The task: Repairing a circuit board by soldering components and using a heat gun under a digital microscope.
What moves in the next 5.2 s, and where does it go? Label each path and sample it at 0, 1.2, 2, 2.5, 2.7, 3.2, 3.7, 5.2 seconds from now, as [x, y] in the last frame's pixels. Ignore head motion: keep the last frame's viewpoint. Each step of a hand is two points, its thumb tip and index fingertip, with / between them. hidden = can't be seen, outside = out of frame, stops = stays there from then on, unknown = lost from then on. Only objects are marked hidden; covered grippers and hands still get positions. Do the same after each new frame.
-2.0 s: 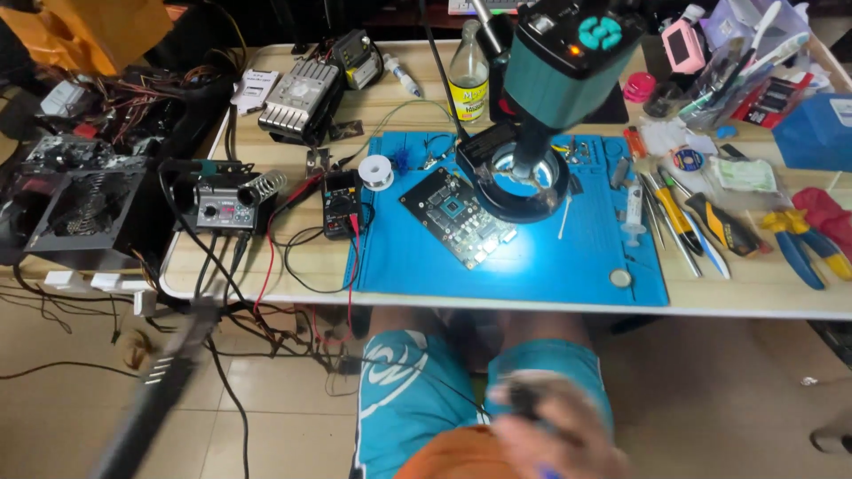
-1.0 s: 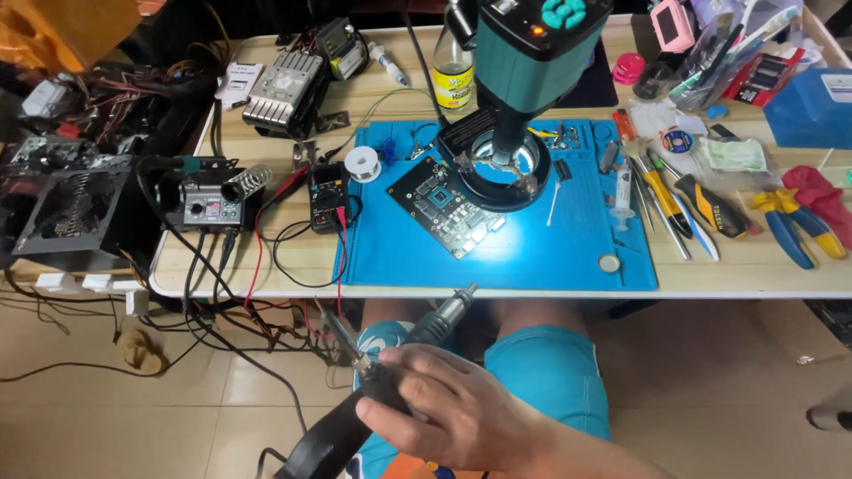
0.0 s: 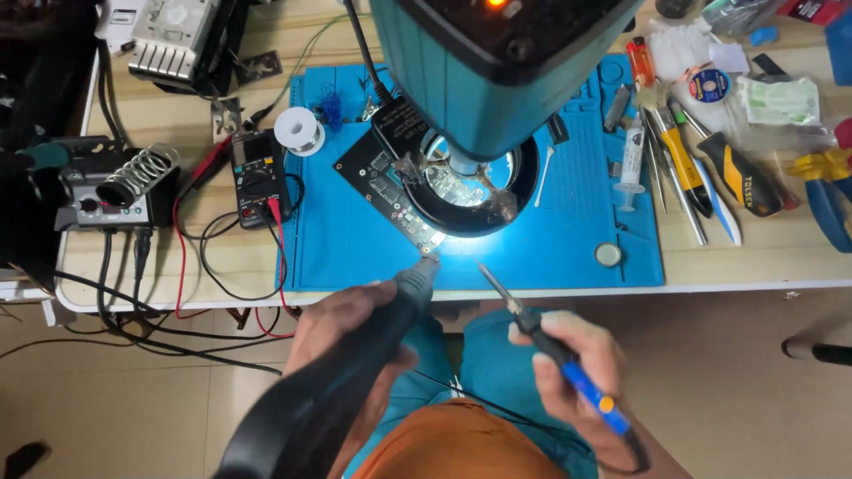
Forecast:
black hot air gun: [339, 373] [385, 289] [357, 276] [375, 255] [382, 255] stops
blue-handled soldering iron: [559, 357] [524, 287] [531, 288] [527, 285] stops
left hand: [413, 350]/[364, 298] [447, 277]/[410, 229] [423, 265]/[386, 220] [428, 257]/[397, 212] [435, 257]/[405, 214] [438, 259]/[407, 214] [441, 258]/[414, 213] [442, 258]/[414, 211]
right hand: [538, 364]/[547, 323] [494, 266]/[503, 251] [500, 264]/[505, 251] stops

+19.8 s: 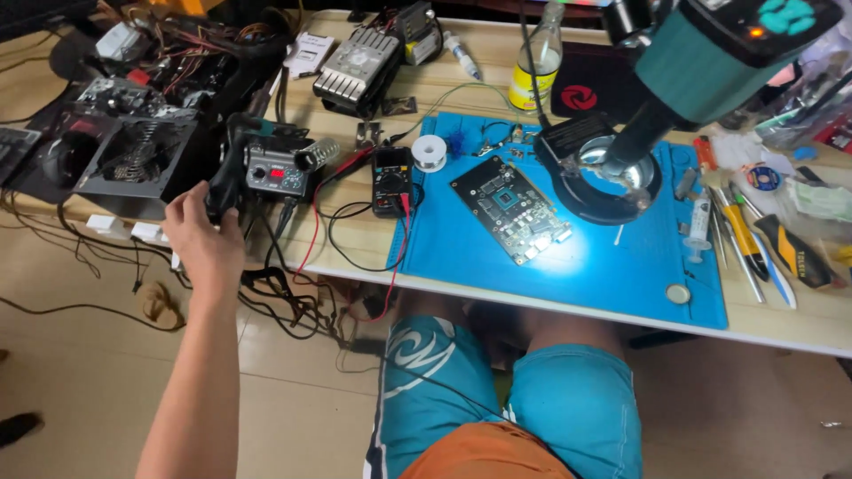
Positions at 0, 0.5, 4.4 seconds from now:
blue-handled soldering iron: hidden [674, 396] [286, 182]
left hand: [227, 209]/[203, 184] [227, 213]/[203, 187] [515, 257]/[494, 206]
right hand: [848, 430]/[782, 432] [660, 426]/[656, 388] unknown

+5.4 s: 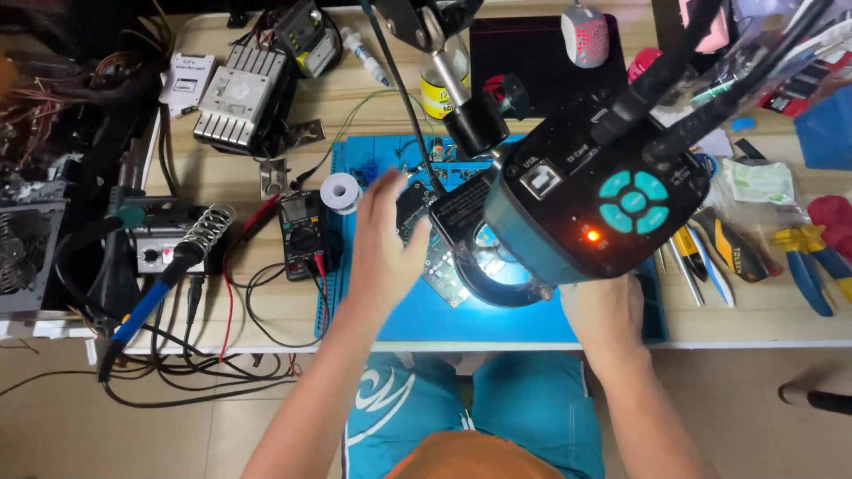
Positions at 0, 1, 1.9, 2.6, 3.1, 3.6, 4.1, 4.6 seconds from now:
glass bottle with yellow label: [443, 82] [446, 71] [501, 110] [515, 111] [470, 70] [441, 57] [441, 84] [441, 84]
white cotton swab: hidden hidden [599, 112] [543, 130] [588, 149] hidden hidden hidden
left hand: [427, 219]/[405, 175] [463, 97]/[421, 38] [481, 125]/[496, 72] [499, 93]/[518, 83] [477, 104]/[460, 44] [458, 90]/[411, 50] [444, 266]/[436, 244] [475, 317]/[439, 249]
right hand: [574, 279]/[567, 276] [574, 266]/[584, 243] [626, 120]/[615, 117] [559, 139]/[567, 138] [612, 164]/[610, 160] [544, 241]/[552, 228] [537, 274]/[540, 279] [517, 279]/[514, 270]

